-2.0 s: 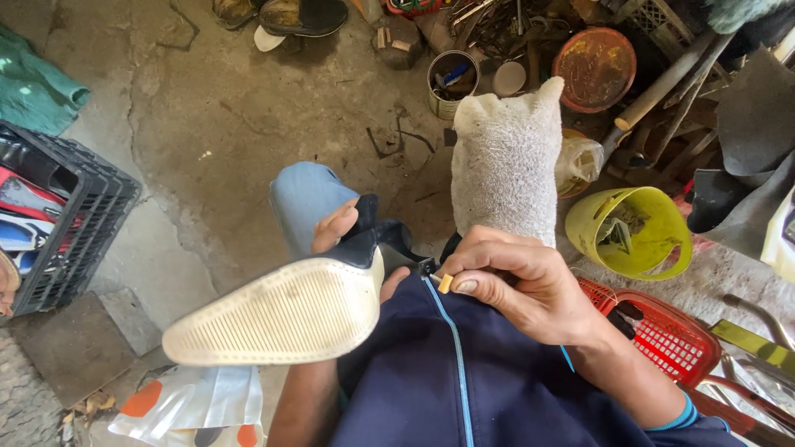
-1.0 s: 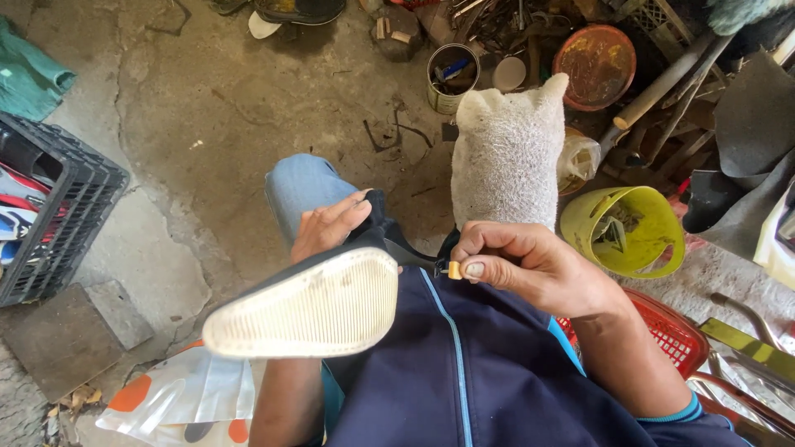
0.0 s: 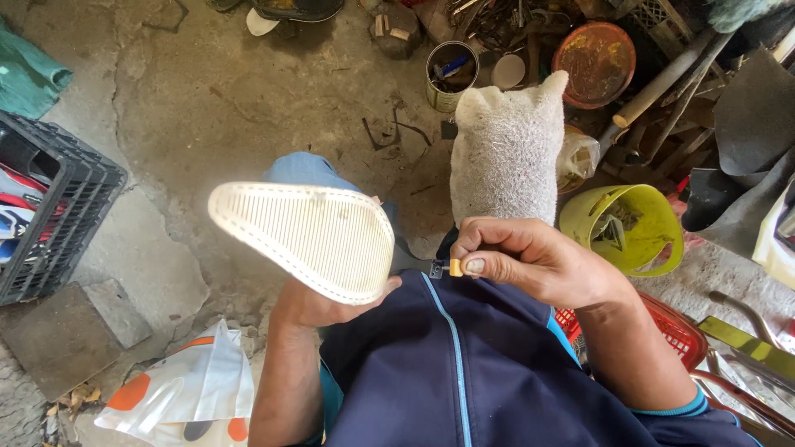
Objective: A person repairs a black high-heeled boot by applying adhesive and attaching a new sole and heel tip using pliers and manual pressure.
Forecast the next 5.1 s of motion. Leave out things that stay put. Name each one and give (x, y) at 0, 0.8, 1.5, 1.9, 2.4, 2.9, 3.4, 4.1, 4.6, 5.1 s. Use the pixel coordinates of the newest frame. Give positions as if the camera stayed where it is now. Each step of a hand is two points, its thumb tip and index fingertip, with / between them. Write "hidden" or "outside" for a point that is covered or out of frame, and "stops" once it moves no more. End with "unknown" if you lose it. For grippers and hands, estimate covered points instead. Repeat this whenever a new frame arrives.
black high-heeled boot with cream sole: (329, 246) (332, 246) (333, 244) (335, 244) (340, 233) (366, 216) (376, 214) (495, 150) (548, 131) (517, 149)
small tan heel tip: (455, 267) (453, 268) (455, 270) (455, 273) (454, 263) (452, 228) (507, 191) (576, 145) (596, 161) (557, 180)
left hand: (354, 270)/(361, 217) (369, 270)/(363, 219) (372, 273)/(357, 221) (378, 276)/(358, 222) (395, 281)/(370, 222) (433, 268)/(410, 208) (449, 264)/(427, 209) (542, 215)/(517, 169) outside outside
right hand: (462, 262)/(464, 279) (461, 264)/(455, 277) (463, 266)/(450, 277) (462, 268)/(452, 278) (459, 263)/(447, 243) (460, 252)/(450, 219) (455, 232)/(457, 198) (555, 167)/(559, 140) (587, 171)/(594, 151) (559, 190)/(560, 170)

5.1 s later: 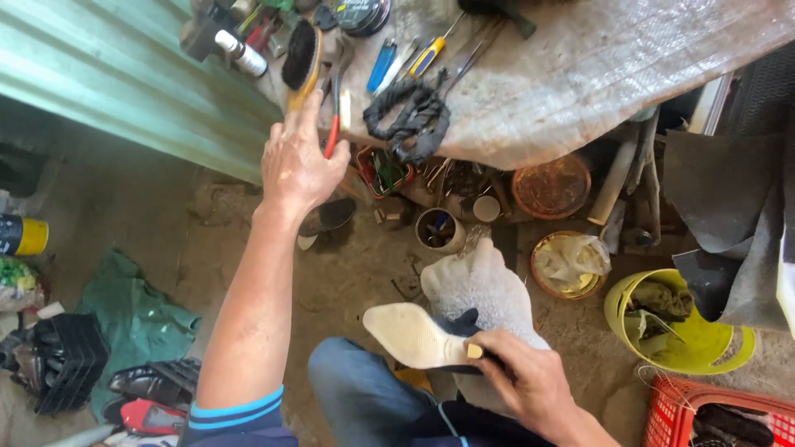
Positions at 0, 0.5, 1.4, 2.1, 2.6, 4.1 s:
black high-heeled boot with cream sole: (432, 338) (434, 337) (421, 370) (433, 358) (439, 366) (347, 366)
small tan heel tip: (475, 351) (469, 351) (445, 398) (454, 384) (461, 394) outside
red-handled cobbler's pliers: (338, 89) (316, 86) (416, 437) outside (441, 410) outside
left hand: (340, 142)/(313, 88) (311, 111)/(313, 118) outside/(398, 442) outside outside/(420, 426) outside
right hand: (479, 360)/(474, 343) (477, 358)/(471, 341) (456, 393)/(447, 383) (465, 393)/(455, 383) (467, 386)/(461, 376) (395, 429)/(414, 354)

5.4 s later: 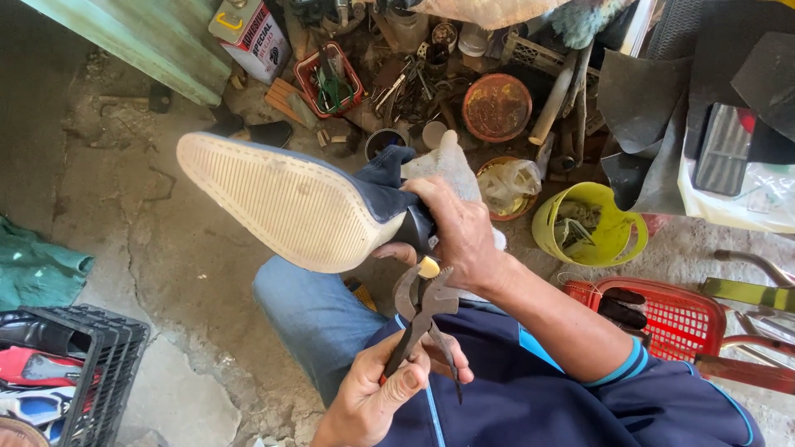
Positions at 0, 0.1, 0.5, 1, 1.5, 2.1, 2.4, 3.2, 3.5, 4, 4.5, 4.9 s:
black high-heeled boot with cream sole: (333, 201) (336, 199) (338, 198) (402, 189) (422, 206) (423, 203) (368, 193) (354, 181) (354, 174) (350, 173) (371, 156) (352, 209)
small tan heel tip: (429, 267) (424, 264) (418, 260) (446, 205) (451, 229) (463, 250) (411, 284) (389, 266) (383, 260) (392, 243) (464, 221) (461, 279)
red-handled cobbler's pliers: (420, 320) (418, 317) (414, 313) (393, 312) (423, 250) (340, 286) (359, 348) (353, 294) (345, 290) (351, 251) (404, 293) (430, 326)
left hand: (418, 370)/(419, 386) (420, 367)/(425, 379) (413, 363)/(443, 364) (397, 341)/(415, 354) (413, 295)/(410, 297) (385, 316)/(349, 303) (386, 316)/(339, 313) (393, 273)/(378, 259) (389, 267)/(362, 264) (393, 260)/(369, 244) (409, 323)/(416, 345) (425, 367)/(442, 370)
right hand: (383, 254)/(403, 191) (379, 249)/(403, 191) (380, 246)/(404, 186) (430, 238)/(453, 194) (445, 246)/(471, 205) (444, 245)/(474, 204) (416, 225)/(444, 196) (384, 230)/(423, 194) (382, 225)/(422, 198) (401, 230)/(415, 190) (407, 230)/(425, 171) (418, 245)/(432, 182)

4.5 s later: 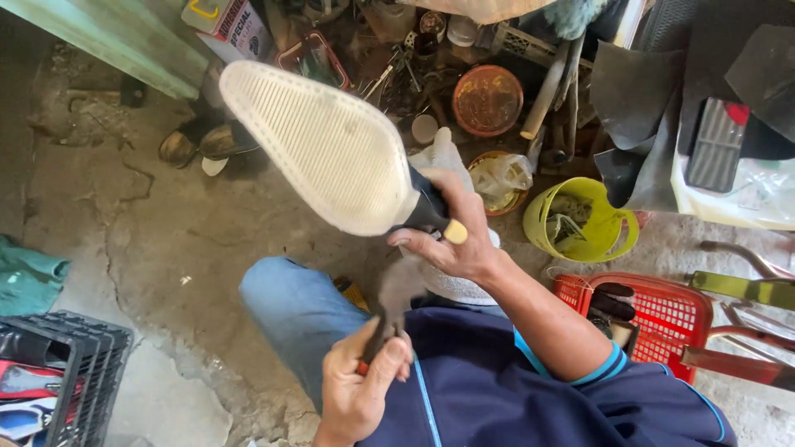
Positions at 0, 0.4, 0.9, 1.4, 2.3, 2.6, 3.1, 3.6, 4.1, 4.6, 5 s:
black high-heeled boot with cream sole: (354, 164) (335, 224) (332, 226) (329, 217) (364, 160) (403, 187) (421, 232) (428, 221) (422, 220) (407, 180) (396, 149)
small tan heel tip: (455, 231) (452, 296) (446, 300) (441, 295) (428, 213) (445, 160) (426, 189) (441, 174) (435, 177) (438, 160) (440, 146)
red-handled cobbler's pliers: (393, 313) (421, 349) (424, 344) (424, 337) (400, 327) (352, 301) (398, 96) outside stops
left hand: (398, 342)/(406, 362) (416, 392)/(434, 391) (420, 386)/(447, 377) (427, 382)/(429, 396) (406, 370)/(416, 384) (370, 343)/(382, 357) (395, 131)/(385, 142) outside outside outside outside
right hand: (394, 242)/(412, 178) (406, 261)/(419, 193) (412, 260)/(421, 194) (402, 252)/(418, 193) (399, 225)/(428, 171) (426, 218)/(430, 208) (431, 236)/(435, 228) (445, 219)/(442, 219) (443, 223)/(452, 237) unknown

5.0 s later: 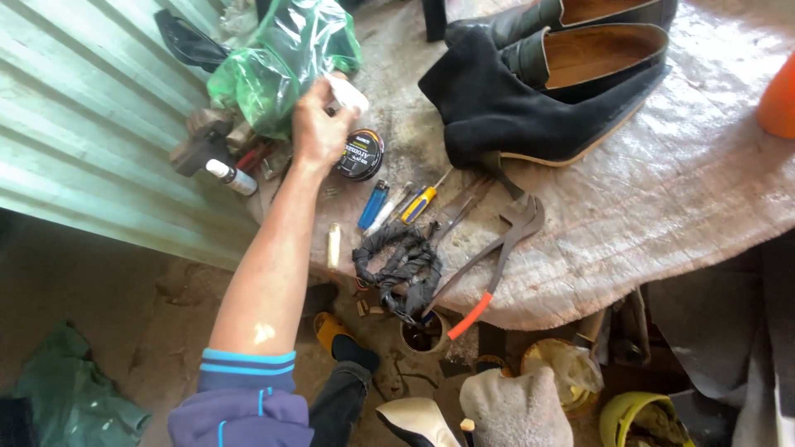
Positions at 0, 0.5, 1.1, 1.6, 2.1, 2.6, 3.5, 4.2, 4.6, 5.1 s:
black high-heeled boot with cream sole: (420, 425) outside outside outside outside outside outside outside outside outside
small tan heel tip: (467, 425) (461, 432) outside outside outside outside outside outside outside outside
small white glue bottle: (348, 94) (227, 362) outside outside outside outside outside outside outside outside
left hand: (359, 106)/(348, 80) (242, 369)/(220, 352) outside outside outside outside outside outside outside outside
right hand: (517, 393)/(490, 423) outside outside outside outside outside outside outside outside outside

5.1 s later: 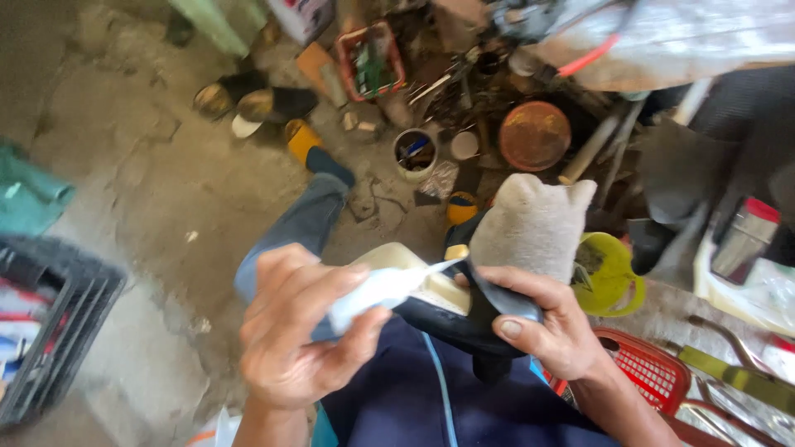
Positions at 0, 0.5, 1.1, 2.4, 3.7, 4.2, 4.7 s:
black high-heeled boot with cream sole: (453, 308) outside outside outside stops
small white glue bottle: (373, 296) (232, 266) (271, 274) (302, 30) outside stops
left hand: (376, 307)/(354, 274) (241, 252)/(262, 266) (276, 283)/(287, 267) (323, 45)/(311, 39) unknown
right hand: (498, 324)/(469, 279) outside outside (544, 198)/(534, 208) outside outside unknown

